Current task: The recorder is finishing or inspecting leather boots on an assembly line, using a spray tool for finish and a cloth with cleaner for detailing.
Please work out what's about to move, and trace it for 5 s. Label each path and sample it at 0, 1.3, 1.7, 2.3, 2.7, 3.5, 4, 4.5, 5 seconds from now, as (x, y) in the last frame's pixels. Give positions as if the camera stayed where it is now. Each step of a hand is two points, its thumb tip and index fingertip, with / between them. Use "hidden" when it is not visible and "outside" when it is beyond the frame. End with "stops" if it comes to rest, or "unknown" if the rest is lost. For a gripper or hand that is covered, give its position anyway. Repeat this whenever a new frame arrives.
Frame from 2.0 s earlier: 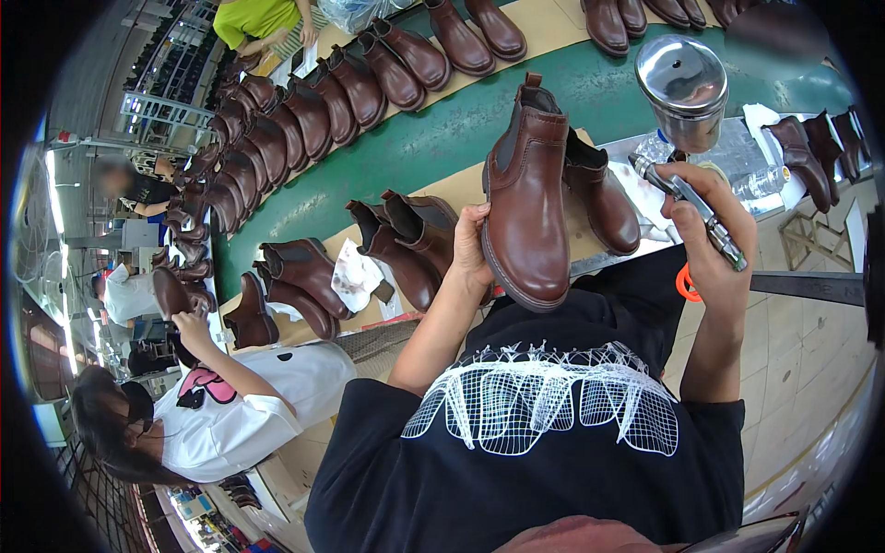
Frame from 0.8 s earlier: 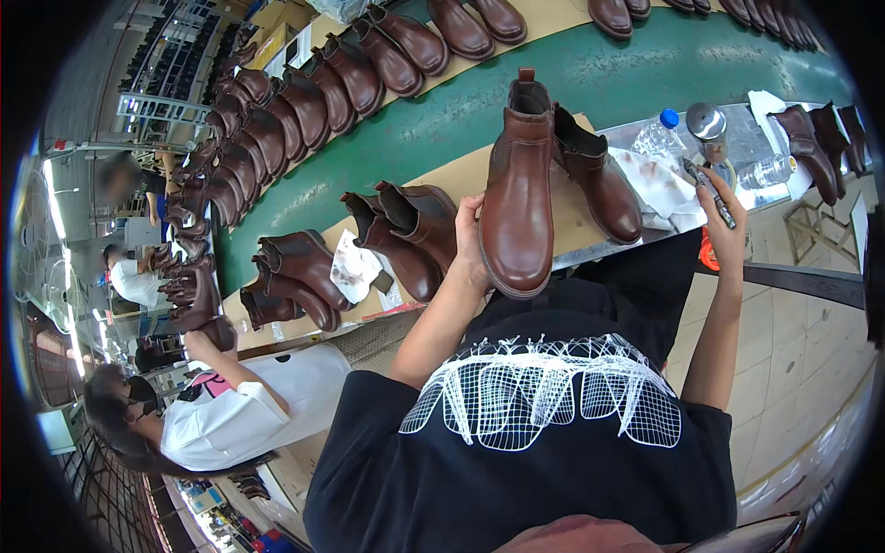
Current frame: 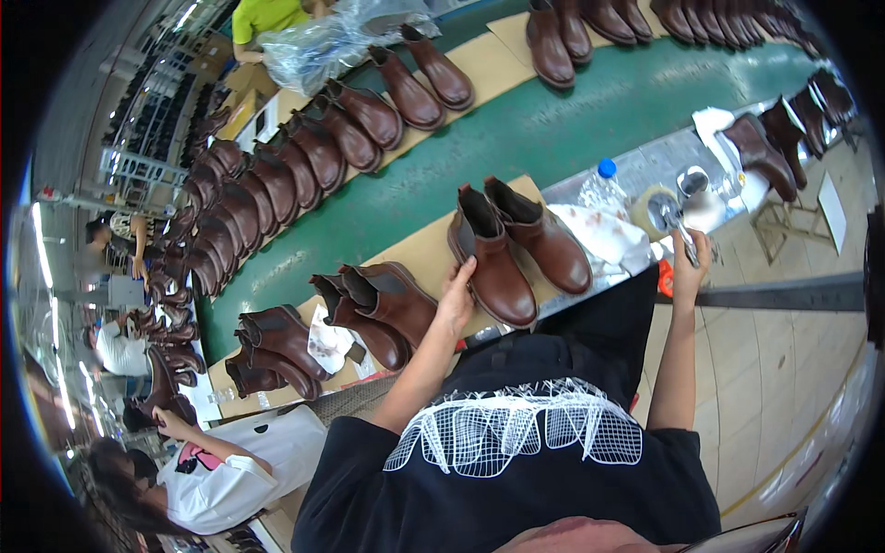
metal spray gun: (683, 207) (660, 206) stops
clear plastic bottle with blue cap: (602, 189) (602, 189) (602, 189) (612, 243) (606, 248) (601, 177) stops
white wiping cloth: (603, 234) (603, 234) (603, 234) (603, 234) (603, 234) (603, 234) (603, 234) (576, 243) (591, 224)
left hand: (471, 259)/(472, 252) (453, 269)/(444, 261) (455, 268)/(444, 258) (454, 266)/(444, 256) (456, 267)/(446, 254) (455, 265)/(445, 253) (444, 270)/(433, 260) (535, 291)/(536, 274) (535, 293)/(537, 274)
right hand: (675, 235)/(683, 233) (642, 274)/(653, 265) (594, 190)/(628, 164) (603, 249)/(624, 227) (601, 255)/(619, 235) (590, 180)/(626, 157) (592, 214)/(603, 203) (583, 212)/(595, 209) (605, 210)/(605, 206)

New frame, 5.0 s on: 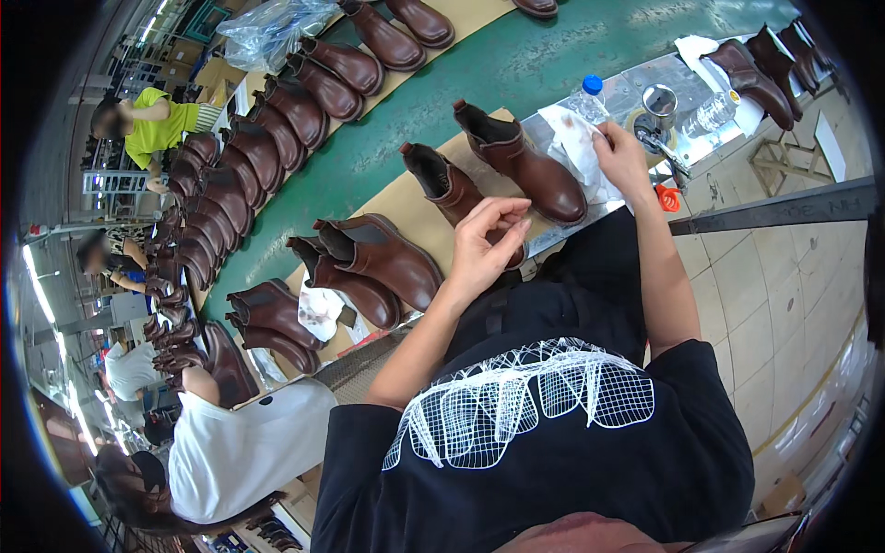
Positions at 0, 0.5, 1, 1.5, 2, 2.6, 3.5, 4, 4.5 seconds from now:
brown leather boot: (526, 166) (526, 166) (535, 169) (544, 190) (552, 263) (531, 269) (523, 265) (525, 270) (553, 267)
white wiping cloth: (578, 144) (567, 203) (607, 204) (662, 224) (639, 219) (586, 234) (579, 239) (537, 237) (588, 223)
left hand: (527, 227)/(526, 206) (559, 207)/(561, 186) (510, 151)/(501, 141) (509, 124)/(499, 141) (544, 190)/(549, 202) (557, 181)/(534, 195) (564, 176)/(542, 197) (562, 176)/(547, 201) (567, 161)/(570, 182)
right hand: (596, 138)/(596, 135) (574, 184)/(572, 163) (603, 189)/(593, 179) (675, 198)/(654, 174) (660, 194)/(654, 181) (598, 210)/(598, 198) (574, 217)/(590, 213) (548, 217)/(553, 208) (597, 201)/(606, 189)

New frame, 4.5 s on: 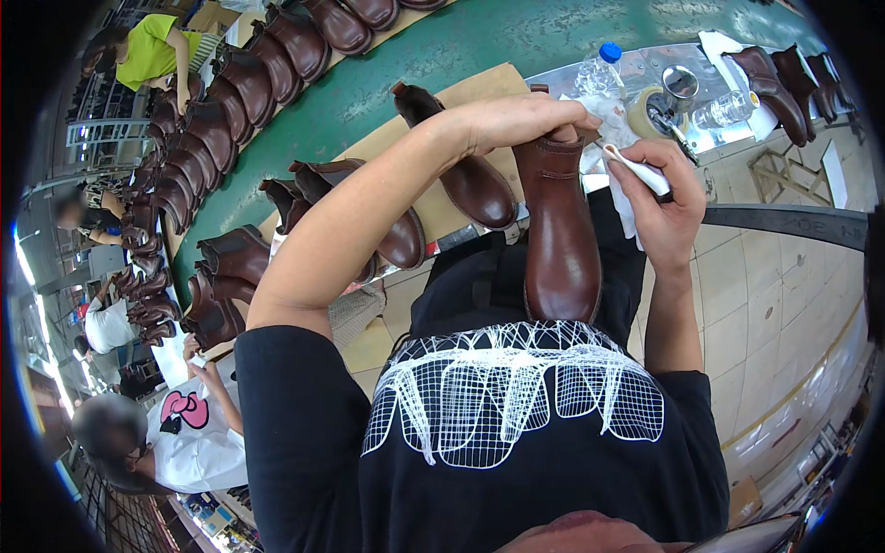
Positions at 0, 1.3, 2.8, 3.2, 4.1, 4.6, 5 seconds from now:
brown leather boot: (559, 228) (560, 236) (528, 242) (555, 246) (551, 254) (516, 159) (468, 138)
white wiping cloth: (631, 180) (631, 174) (628, 177) (621, 201) (604, 171) (654, 171) (638, 177)
left hand: (588, 121)/(585, 144) (578, 108)/(564, 178) (610, 97)/(558, 184) (560, 84)/(556, 187) (544, 86)/(551, 192) (576, 117)/(506, 124) (436, 132)/(428, 121)
right hand: (616, 166)/(629, 155) (614, 162)/(630, 152) (607, 163)/(620, 155) (607, 198)/(611, 185) (586, 165)/(598, 153) (650, 150)/(660, 142) (634, 154)/(639, 144)

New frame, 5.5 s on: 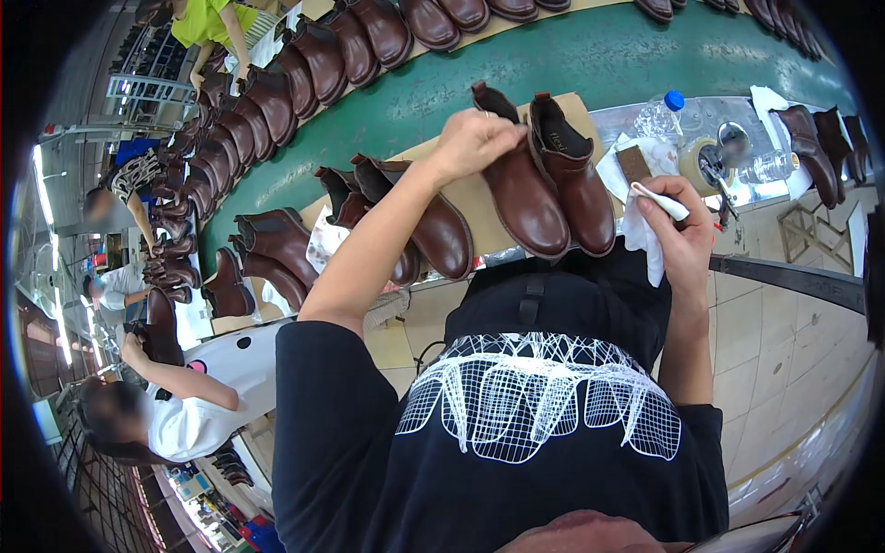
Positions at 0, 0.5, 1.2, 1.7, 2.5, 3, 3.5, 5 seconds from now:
brown leather boot: (520, 182) (512, 274) (490, 259) (491, 279) (490, 274) (504, 267) (516, 266) (525, 269)
white wiping cloth: (649, 221) (611, 208) (603, 200) (542, 246) (574, 205) (606, 195) (582, 201) (576, 219)
left hand: (518, 136)/(504, 144) (537, 160)/(526, 194) (531, 152)/(505, 183) (542, 161)/(508, 178) (545, 162)/(521, 182) (537, 157)/(514, 191) (516, 147)/(526, 178) (482, 160)/(502, 185)
right hand: (646, 200)/(650, 189) (588, 204)/(593, 188) (574, 194)/(587, 183) (533, 239)/(527, 231) (540, 205)/(546, 200) (578, 188)/(589, 182) (560, 197)/(570, 189) (555, 213)/(568, 204)

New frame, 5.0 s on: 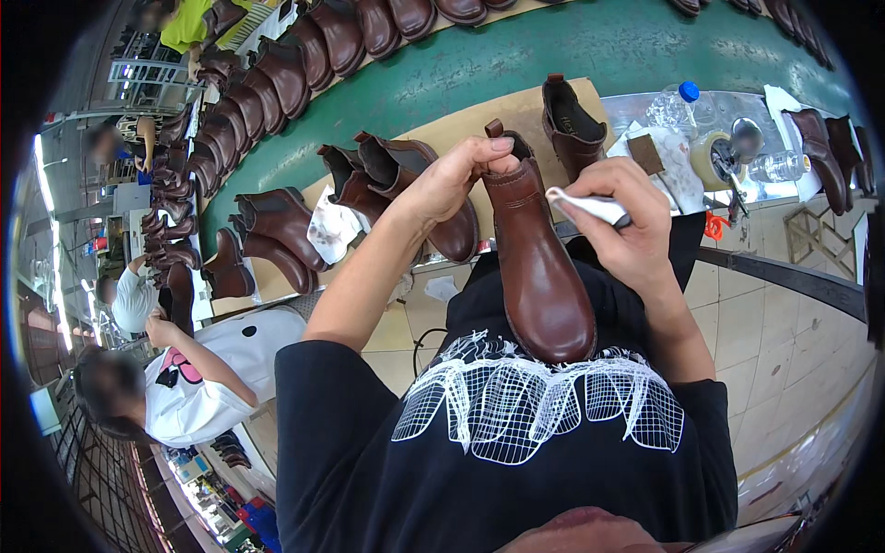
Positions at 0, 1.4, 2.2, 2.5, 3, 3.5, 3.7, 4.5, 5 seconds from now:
brown leather boot: (536, 256) (486, 127) stops
brown leather boot: (573, 133) (573, 133) (573, 133) (573, 133) (573, 133) (582, 152) (580, 138) (578, 128) (574, 84)
metal spray gun: (733, 155) (733, 155) (733, 155) (733, 155) (734, 162) (768, 163) (788, 173) (764, 147) (831, 144)
white wiping cloth: (588, 207) (656, 154) (655, 163) stops
left hand: (496, 143)/(515, 170) (465, 139)/(467, 118) (557, 219)/(564, 205) (547, 216)/(542, 188) (570, 190)/(562, 184) (602, 199)/(583, 181) (601, 181)/(590, 176) (560, 139)/(585, 149) (548, 107)/(582, 113)
right hand: (569, 200)/(583, 191) (668, 143)/(673, 120) (719, 243)/(738, 242) (712, 226)/(735, 219) (726, 205)/(734, 202) (749, 206)/(750, 203) (764, 220)/(764, 214) (738, 224)/(733, 195) (752, 247)/(753, 179)

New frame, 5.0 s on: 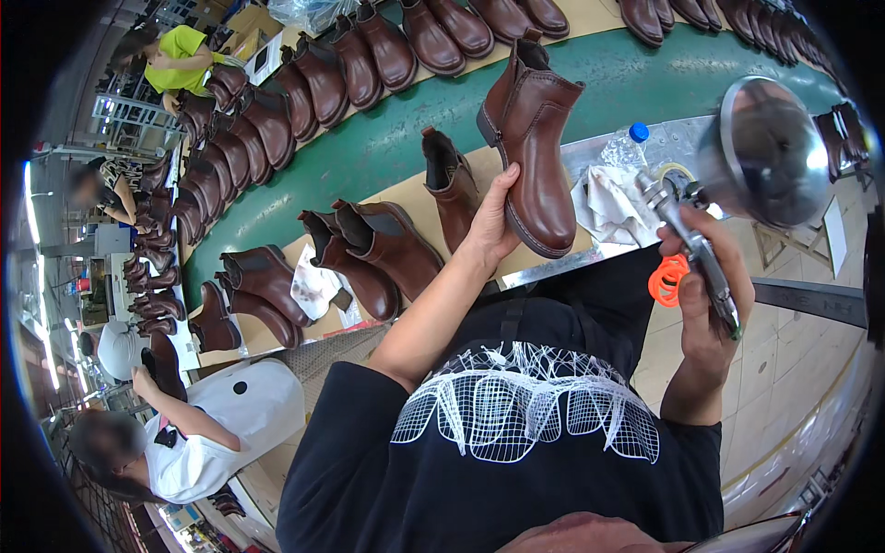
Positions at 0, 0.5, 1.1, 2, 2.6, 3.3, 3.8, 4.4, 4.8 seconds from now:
brown leather boot: (532, 149) (530, 150) (530, 151) (525, 160) (531, 162) (525, 158) (521, 157) (522, 171) (524, 171)
metal spray gun: (719, 200) (692, 189) (689, 190) (696, 207) (684, 202) (699, 210) (673, 229) (699, 221) (675, 227)
left hand: (511, 164)/(543, 164) (513, 167)/(537, 164) (511, 168)/(534, 165) (489, 165)/(533, 163) (488, 166)/(544, 164) (501, 176)/(528, 167) (507, 178)/(519, 163) (485, 175)/(544, 174) (491, 175)/(550, 174)
right hand: (689, 272)/(690, 213) (661, 243)/(662, 209) (653, 240)/(656, 208) (659, 240)/(663, 207) (646, 236)/(652, 204) (660, 243)/(665, 210) (632, 267)/(639, 233) (654, 252)/(662, 220) (637, 264)/(644, 232)

